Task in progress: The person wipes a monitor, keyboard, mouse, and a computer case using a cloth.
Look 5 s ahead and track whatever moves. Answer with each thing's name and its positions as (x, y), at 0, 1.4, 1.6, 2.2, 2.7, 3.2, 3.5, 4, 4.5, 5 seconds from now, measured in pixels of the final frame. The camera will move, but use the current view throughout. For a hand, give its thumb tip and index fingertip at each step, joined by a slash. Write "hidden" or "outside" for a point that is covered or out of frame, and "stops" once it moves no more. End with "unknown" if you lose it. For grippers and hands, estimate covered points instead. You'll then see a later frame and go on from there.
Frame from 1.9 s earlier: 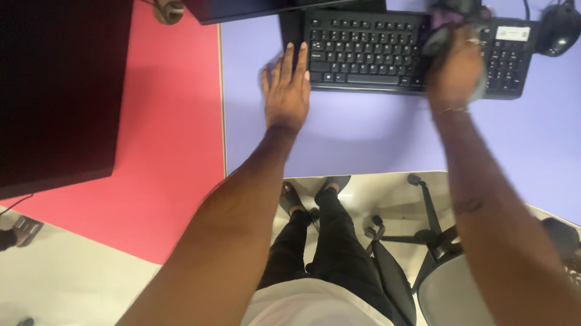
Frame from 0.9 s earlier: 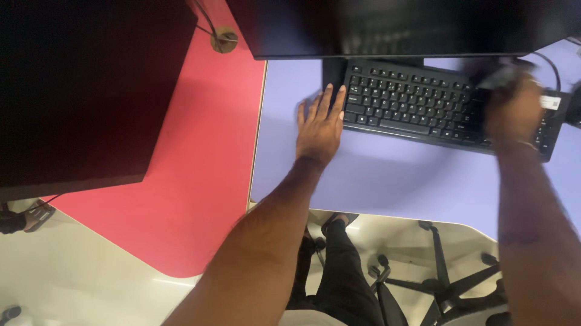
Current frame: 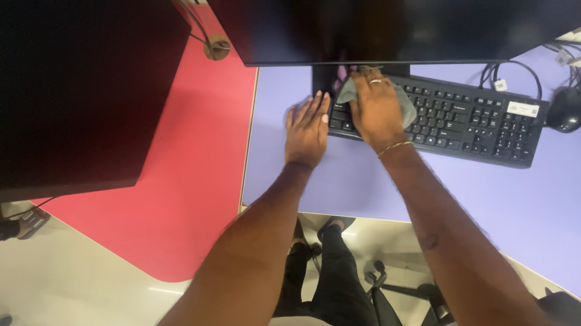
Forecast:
grey and purple cloth: (372, 93) (444, 139) (441, 135) (450, 157) (454, 161) (463, 104) (422, 99) (537, 109) (392, 88) (355, 86)
right hand: (352, 101)/(354, 72) (432, 165)/(449, 136) (426, 151)/(447, 132) (429, 174)/(454, 149) (440, 177)/(460, 155) (449, 124)/(466, 99) (416, 124)/(430, 94) (528, 125)/(544, 109) (384, 103)/(397, 75) (342, 101)/(347, 69)

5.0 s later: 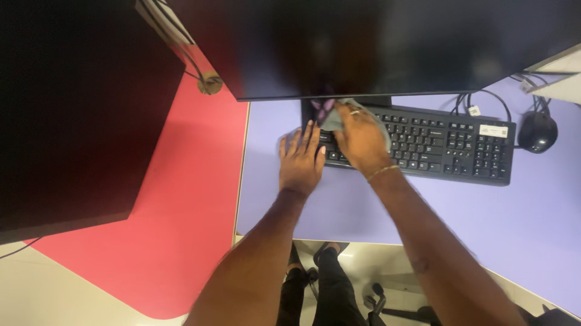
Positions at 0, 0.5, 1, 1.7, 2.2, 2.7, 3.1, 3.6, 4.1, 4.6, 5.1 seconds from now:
grey and purple cloth: (347, 118) (330, 114) (446, 127) (328, 118) (335, 165) (452, 154) (438, 122) (371, 131) (380, 116) (335, 136) (458, 142)
left hand: (323, 149)/(315, 126) (322, 148)/(311, 126) (322, 149)/(316, 122) (316, 148)/(313, 138) (315, 149)/(300, 121) (312, 146)/(307, 122) (312, 147)/(308, 123) (310, 146)/(306, 124) (310, 147)/(307, 125) (310, 153)/(309, 128) (313, 145)/(308, 123)
right hand: (336, 132)/(339, 103) (315, 124)/(318, 95) (439, 126)/(451, 112) (316, 133)/(314, 107) (326, 196)/(326, 164) (440, 177)/(460, 151) (426, 131)/(435, 111) (358, 146)/(359, 119) (376, 127)/(376, 109) (333, 163)/(323, 138) (456, 168)/(455, 142)

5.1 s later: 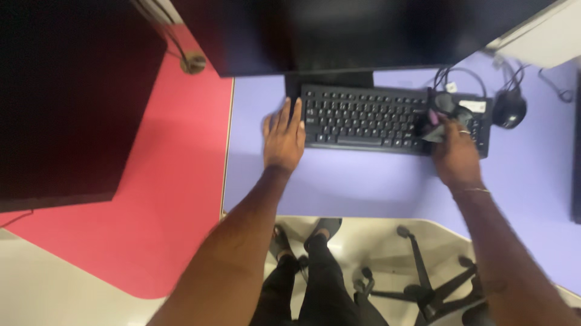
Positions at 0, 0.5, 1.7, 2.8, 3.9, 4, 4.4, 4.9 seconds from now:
grey and purple cloth: (445, 118) (390, 104) (326, 84) (337, 83) (369, 86) (366, 84) (349, 77) (298, 80)
black keyboard: (396, 120) (404, 139) (414, 145) stops
left hand: (301, 125)/(296, 101) (303, 143)/(302, 137) (320, 114)/(290, 73) (321, 109)/(289, 66) (319, 108)/(284, 68) (318, 107)/(283, 68) (315, 109)/(282, 67) (311, 112)/(284, 75)
right hand: (442, 144)/(442, 118) (400, 115)/(399, 102) (318, 104)/(314, 73) (328, 100)/(336, 72) (361, 49)/(366, 42) (358, 51)/(363, 47) (345, 54)/(353, 49) (294, 76)/(294, 64)

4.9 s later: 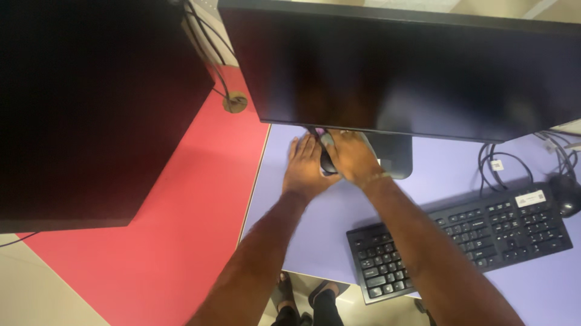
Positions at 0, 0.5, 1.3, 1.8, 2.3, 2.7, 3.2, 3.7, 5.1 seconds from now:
grey and purple cloth: (332, 145) (345, 149) (375, 151) (387, 162) (374, 168) (394, 149) (419, 172) (412, 162) (303, 123)
black monitor with labelled base: (399, 74) (399, 74) (399, 74) (399, 74) (399, 74) (399, 74) (387, 72) (368, 76) (394, 71)
left hand: (341, 177)/(318, 137) (344, 174)/(317, 136) (343, 179)/(317, 135) (340, 183)/(315, 136) (332, 184)/(320, 129) (351, 162)/(334, 110) (383, 127)/(376, 119) (366, 120)/(357, 118) (394, 106)/(388, 101)
right hand: (329, 142)/(331, 130) (337, 164)/(344, 135) (364, 151)/(380, 133) (385, 150)/(404, 138) (375, 153)/(394, 141) (391, 123)/(400, 116) (417, 159)/(432, 146) (399, 159)/(416, 146) (314, 168)/(315, 155)

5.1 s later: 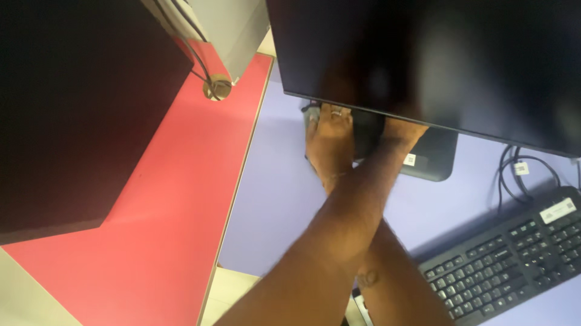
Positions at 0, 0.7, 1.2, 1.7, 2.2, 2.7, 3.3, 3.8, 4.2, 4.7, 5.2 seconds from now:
grey and purple cloth: (316, 122) (292, 163) (420, 200) (460, 178) (460, 168) (461, 168) (455, 162) (446, 161) (412, 245) (418, 184) (411, 186)
black keyboard: (486, 267) (486, 267) (486, 267) (486, 267) (511, 295) (481, 255) (458, 246) (408, 222) (412, 203) (413, 198) (412, 210)
black monitor with labelled base: (440, 59) (422, 80) (451, 101) stops
left hand: (429, 102)/(421, 95) (425, 114)/(426, 106) (426, 119)/(423, 114) (413, 136)/(401, 115) (521, 322)/(504, 240) (444, 291)/(463, 221) (394, 281)/(446, 205) (335, 245)/(393, 179) (348, 230)/(394, 161) (349, 228)/(376, 150) (381, 179)/(343, 127)
right hand: (327, 180)/(329, 161) (308, 193)/(299, 163) (429, 224)/(414, 191) (463, 161)/(474, 147) (466, 141)/(474, 143) (468, 141)/(479, 140) (462, 139)/(469, 140) (449, 163)/(441, 167) (414, 246)/(417, 211) (381, 185)/(395, 160) (375, 188)/(394, 161)

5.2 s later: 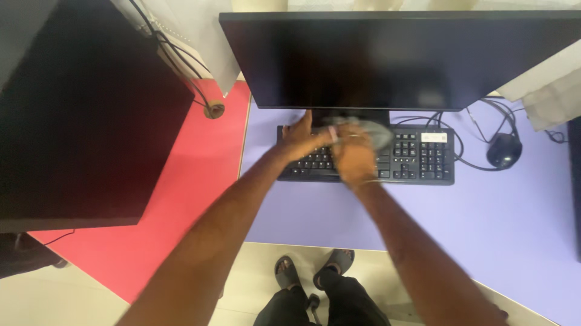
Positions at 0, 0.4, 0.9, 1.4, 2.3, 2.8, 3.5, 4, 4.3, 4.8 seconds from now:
grey and purple cloth: (360, 136) (309, 178) (433, 176) (411, 205) (425, 145) (426, 143) (416, 155) (399, 140) (390, 145) (456, 148)
black keyboard: (365, 155) (365, 155) (362, 155) (342, 152) (313, 154) (308, 157) (304, 166) (293, 176) (289, 186) (289, 186)
left hand: (336, 134)/(306, 106) (343, 155)/(324, 110) (338, 189)/(370, 130) (315, 182)/(348, 124) (283, 182)/(318, 131) (312, 185)/(322, 122) (346, 211)/(376, 153) (343, 217)/(363, 161) (356, 167)/(368, 141) (390, 148)/(398, 130)
right hand: (335, 142)/(344, 120) (297, 196)/(286, 172) (403, 178)/(430, 157) (401, 233)/(405, 198) (409, 136)/(431, 127) (416, 148)/(434, 126) (388, 164)/(398, 143) (375, 151)/(381, 135) (369, 161)/(374, 140) (424, 141)/(446, 132)

